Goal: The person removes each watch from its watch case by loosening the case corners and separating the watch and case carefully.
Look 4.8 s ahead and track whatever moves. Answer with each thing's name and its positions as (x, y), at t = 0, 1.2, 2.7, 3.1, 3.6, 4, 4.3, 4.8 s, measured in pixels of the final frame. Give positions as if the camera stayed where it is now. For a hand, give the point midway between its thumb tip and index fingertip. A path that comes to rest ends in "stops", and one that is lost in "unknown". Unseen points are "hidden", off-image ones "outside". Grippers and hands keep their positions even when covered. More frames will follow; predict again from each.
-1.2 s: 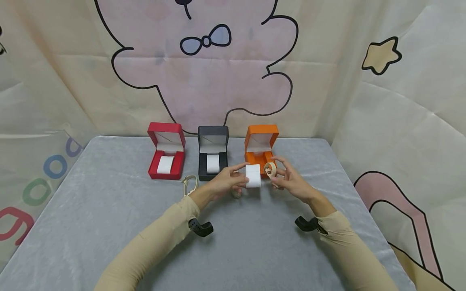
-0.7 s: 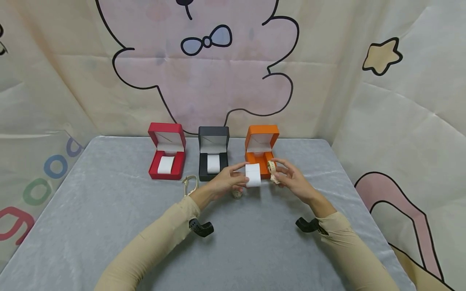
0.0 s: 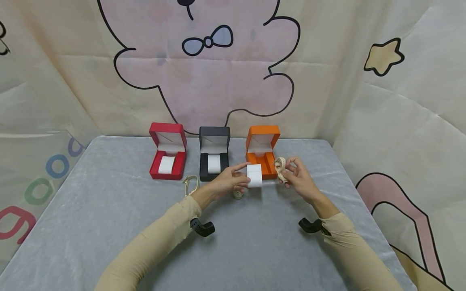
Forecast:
white watch cushion: (254, 175) (260, 174) (267, 162) (266, 160) (266, 159) (267, 159) (265, 160) (264, 162)
cream wristwatch: (281, 170) (289, 178) (298, 180) stops
left hand: (253, 171) (259, 170) (267, 157) (266, 156) (267, 155) (269, 156) (267, 156) (266, 159)
right hand: (287, 169) (291, 167) (301, 171) stops

